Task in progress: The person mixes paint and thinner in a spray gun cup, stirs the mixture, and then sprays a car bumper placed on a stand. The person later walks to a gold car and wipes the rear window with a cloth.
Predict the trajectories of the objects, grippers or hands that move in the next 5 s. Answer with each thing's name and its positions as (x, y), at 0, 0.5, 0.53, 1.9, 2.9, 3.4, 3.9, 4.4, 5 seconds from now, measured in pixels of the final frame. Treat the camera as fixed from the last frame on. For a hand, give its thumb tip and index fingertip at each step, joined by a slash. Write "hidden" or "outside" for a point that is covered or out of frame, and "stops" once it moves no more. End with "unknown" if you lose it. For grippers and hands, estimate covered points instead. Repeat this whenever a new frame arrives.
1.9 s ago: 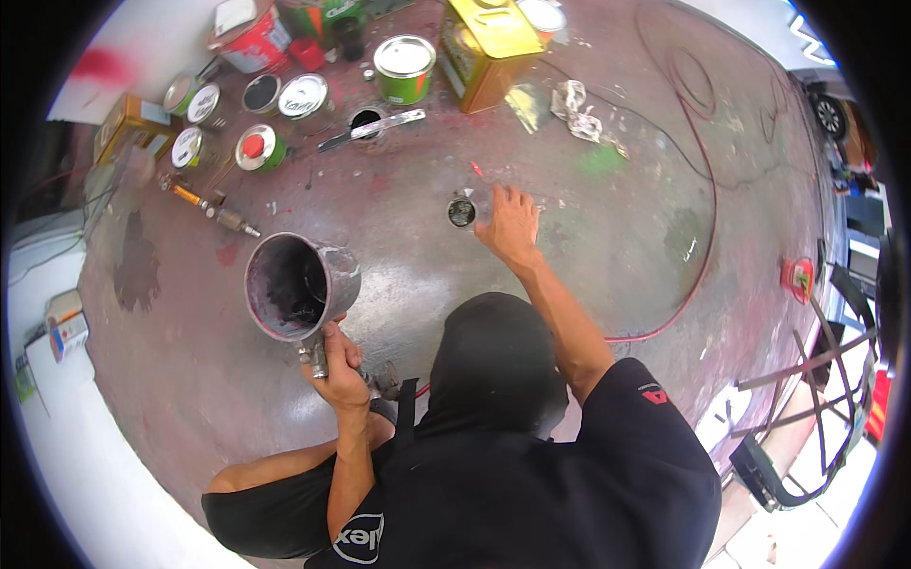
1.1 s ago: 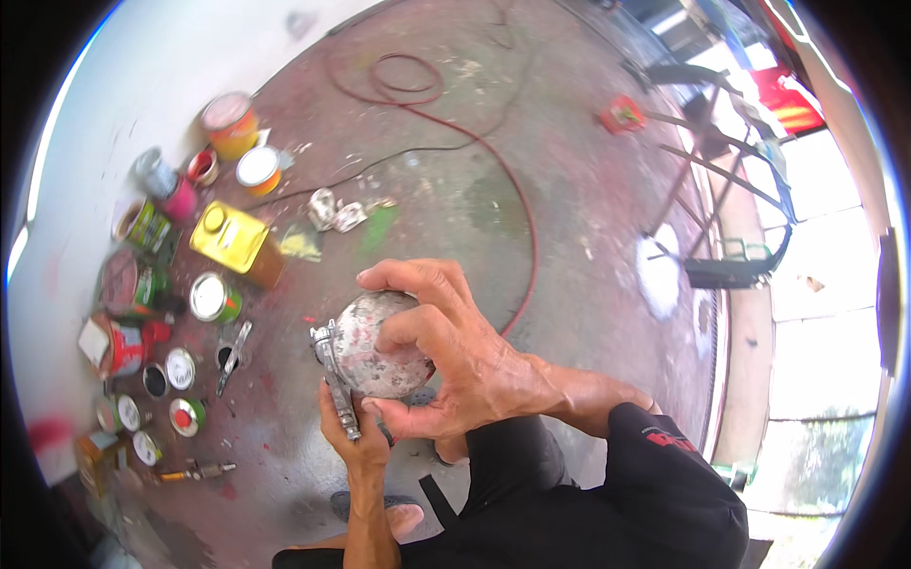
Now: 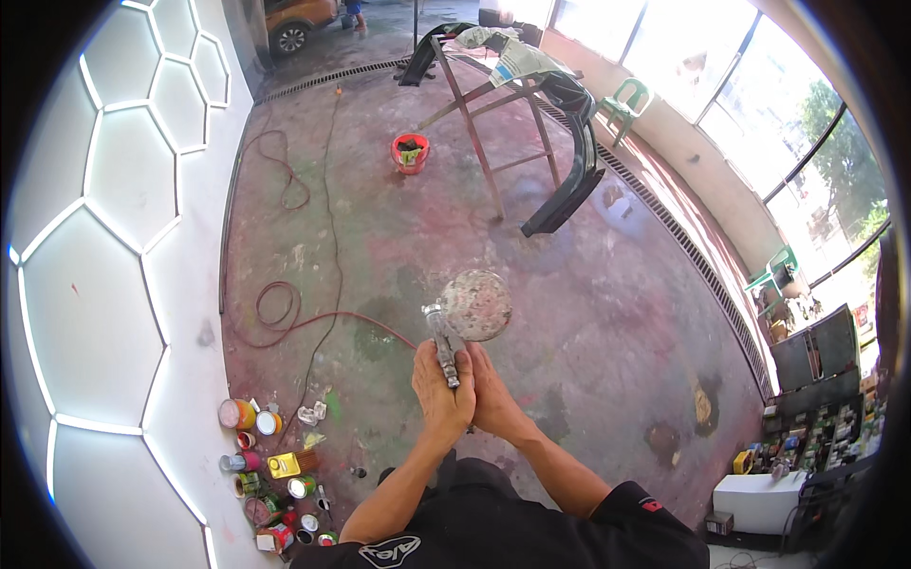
metal spray gun with paint cup: (448, 334) (460, 258) (450, 251) (363, 89) (430, 39) (465, 33) (482, 29) (471, 26) (465, 30)
round paint-stained cup lid: (477, 304) (502, 206) (492, 199) (387, 71) (457, 24) (491, 20) (506, 17) (488, 13) (484, 16)
red air hose: (339, 314) (315, 298) (311, 296) (281, 156) (347, 50) (382, 36) (405, 28) (405, 19) (419, 41)
left hand: (464, 355)/(437, 340) (446, 346)/(453, 331) (441, 337)/(450, 325) (369, 138)/(376, 136) (414, 64)/(418, 65) (447, 55)/(450, 57) (462, 50)/(465, 52) outside/(433, 0) (441, 43)/(442, 46)
right hand: (451, 388)/(458, 345) (442, 278)/(441, 282) (432, 270)/(432, 274) (351, 94)/(357, 96) (417, 37)/(422, 47) (453, 31)/(458, 39) (471, 26)/(475, 35) (462, 23)/(466, 33) (456, 28)/(461, 35)

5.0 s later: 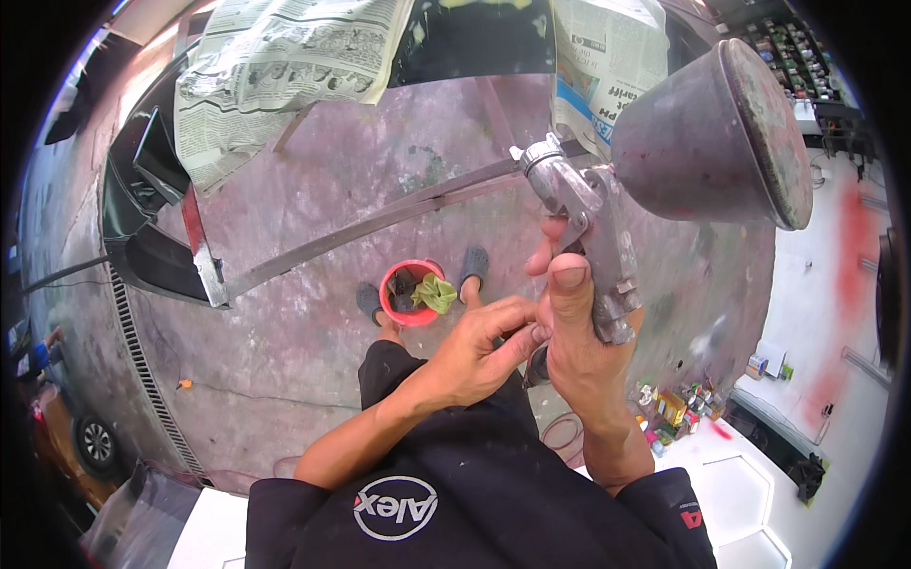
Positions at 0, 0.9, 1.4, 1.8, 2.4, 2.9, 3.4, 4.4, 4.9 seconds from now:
metal spray gun with paint cup: (605, 213) (567, 215) (565, 210) (565, 208) (596, 206) (545, 185) (521, 178) (561, 141) (554, 141)
round paint-stained cup lid: (769, 134) (619, 157) (614, 155) (613, 154) (736, 124) (680, 66) (644, 38) (705, 11) (689, 8)
red air hose: (562, 434) (551, 368) (548, 361) (548, 362) (574, 407) (548, 410) (539, 413) (541, 403) (552, 419)
left hand: (541, 332)/(550, 327) (537, 309)/(540, 310) (534, 301)/(532, 310) (535, 301)/(539, 302) (554, 335)/(558, 329) (521, 323)/(532, 310) (514, 321)/(525, 306) (484, 328)/(485, 306) (342, 317)/(348, 289)
right hand: (554, 265)/(548, 223) (544, 226)/(540, 241) (541, 219)/(538, 237) (541, 219)/(538, 236) (561, 261)/(548, 239) (499, 235)/(505, 215) (471, 238)/(485, 212) (511, 198)/(516, 178) (507, 195)/(510, 183)

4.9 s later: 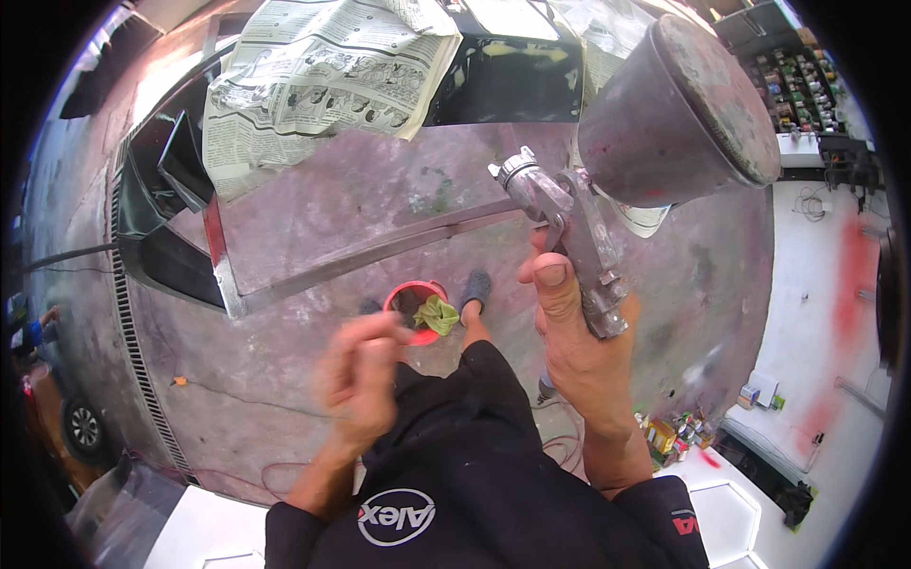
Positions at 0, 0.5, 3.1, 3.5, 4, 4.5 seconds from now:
metal spray gun with paint cup: (584, 211) (597, 216) (564, 196) (611, 184) (624, 192) (628, 173)
round paint-stained cup lid: (720, 100) (731, 111) (720, 91) (764, 102) (758, 101) (764, 91)
red air hose: (562, 450) (541, 462) (573, 461) (581, 462) (593, 475) (603, 459)
left hand: (372, 348)/(379, 322) outside unknown
right hand: (542, 261)/(538, 241) (561, 258)/(547, 241) (510, 246)/(519, 224) (568, 224)/(553, 219) (595, 232)/(565, 228) (604, 207)/(568, 198)

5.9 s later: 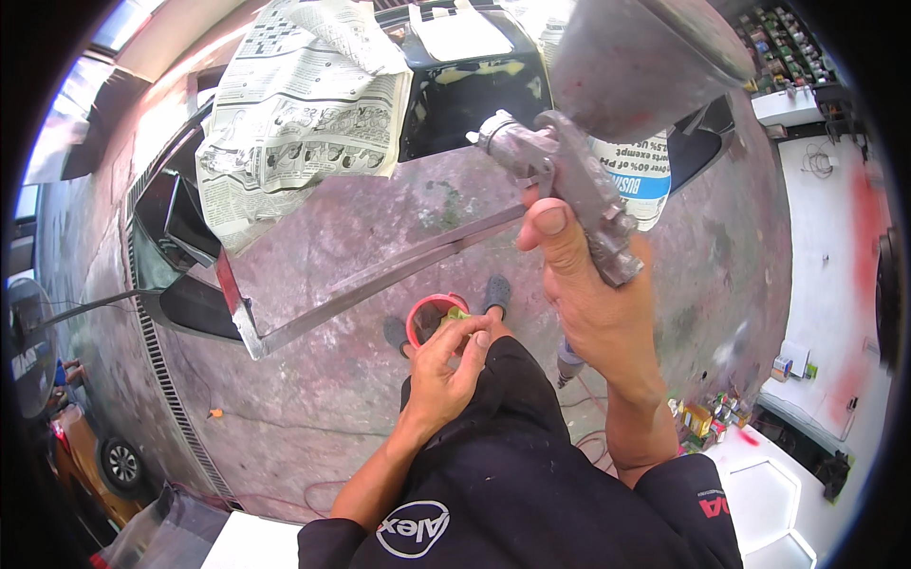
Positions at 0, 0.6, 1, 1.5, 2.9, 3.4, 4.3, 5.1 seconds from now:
metal spray gun with paint cup: (574, 156) (648, 155) (657, 146) (623, 134) (564, 97) (656, 128) (652, 159) (665, 160)
round paint-stained cup lid: (700, 31) (757, 71) (763, 65) (744, 31) hidden (748, 27) (759, 83) hidden
red air hose: (591, 444) (617, 438) (625, 436) (623, 436) (595, 441) (602, 441) (631, 425) (625, 420)
left hand: (484, 335)/(486, 319) (472, 343)/(474, 331) (469, 343)/(472, 332) (465, 343)/(468, 332) (457, 343)/(459, 332) (461, 343)/(463, 332) (470, 348)/(473, 336) (477, 349)/(478, 339)
right hand: (544, 204)/(532, 187) (624, 179)/(593, 185) (634, 163)/(600, 194) (608, 159)/(573, 168) (537, 127)/(522, 152) (629, 150)/(604, 178) (629, 178)/(600, 193) (651, 176)/(612, 195)

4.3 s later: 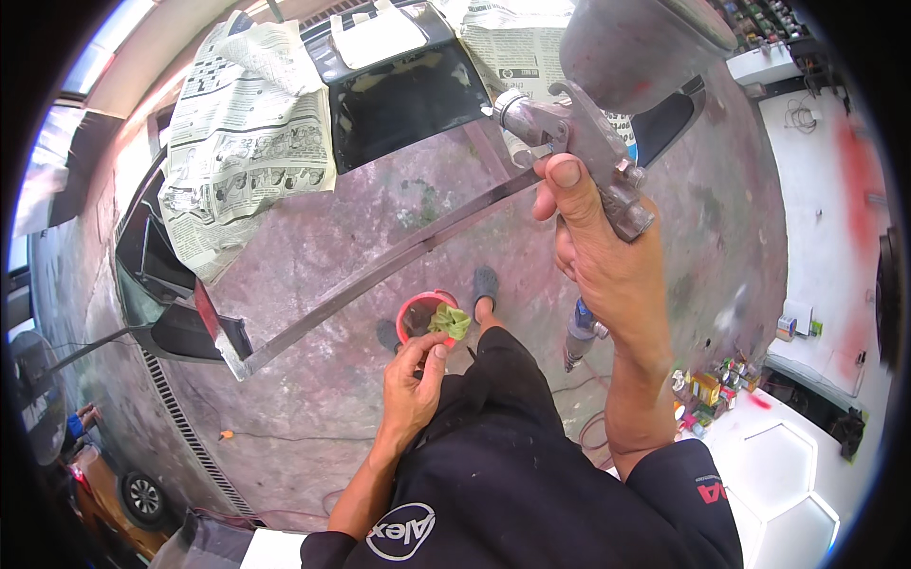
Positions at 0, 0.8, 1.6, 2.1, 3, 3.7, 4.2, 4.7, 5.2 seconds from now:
metal spray gun with paint cup: (587, 128) (604, 127) (604, 143) (610, 145) (609, 130) (546, 123) (422, 180) (413, 176) (407, 193)
round paint-stained cup lid: (700, 20) hidden hidden hidden hidden outside outside outside (398, 0)
red air hose: (592, 424) (588, 417) (596, 420) (605, 424) (592, 433) (562, 440) (486, 425) (455, 430) (455, 431)
left hand: (441, 348)/(444, 335) (448, 349)/(450, 338) (453, 351)/(455, 340) (452, 349)/(453, 337) (451, 349)/(454, 338) (447, 350)/(447, 338) (433, 356)/(436, 344) (425, 361)/(427, 348) (422, 364)/(424, 352)
right hand: (555, 154)/(539, 175) (584, 147)/(554, 174) (577, 164)/(557, 190) (585, 169)/(562, 189) (580, 152)/(557, 178) (509, 151)/(508, 178) (383, 243)/(421, 228) (373, 242)/(413, 219) (378, 258)/(415, 237)

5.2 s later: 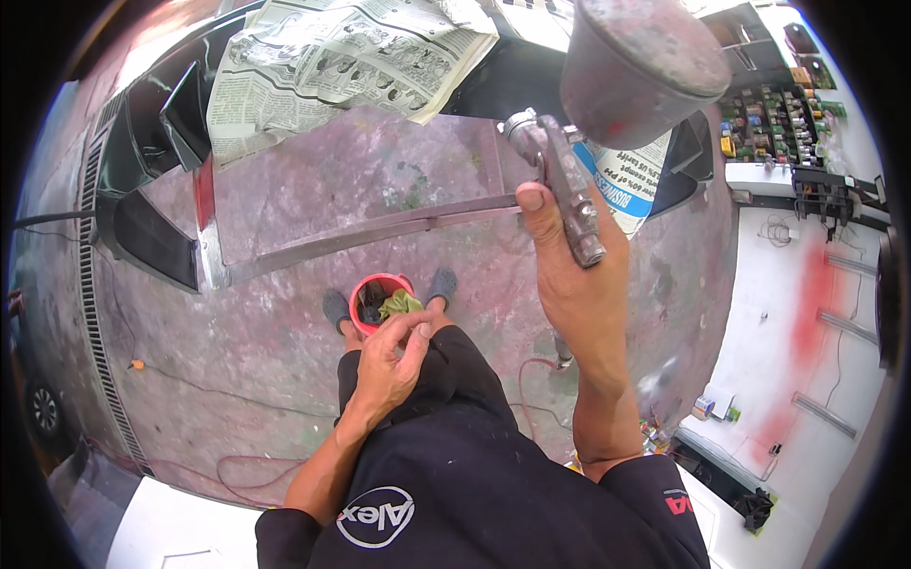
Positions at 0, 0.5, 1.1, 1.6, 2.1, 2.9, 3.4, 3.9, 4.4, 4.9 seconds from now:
metal spray gun with paint cup: (564, 154) (583, 144) (540, 162) (544, 163) (561, 160) (529, 162) (567, 139) (572, 135) (617, 120) (650, 79)
round paint-stained cup lid: (656, 43) (696, 44) (633, 48) (640, 51) (673, 67) (604, 42) (671, 31) (669, 26) (724, 34) hidden
red air hose: (522, 378) (512, 375) (500, 375) (501, 375) (477, 386) (500, 371) (511, 367) (528, 365) (546, 374) (565, 379)
right hand: (524, 190)/(532, 192) (540, 172)/(546, 172) (500, 196)/(514, 194) (504, 197)/(513, 193) (524, 196)/(527, 202) (495, 194)/(503, 202) (524, 163)/(532, 173) (537, 158)/(537, 172) (587, 128)/(566, 164) (616, 77)/(598, 123)

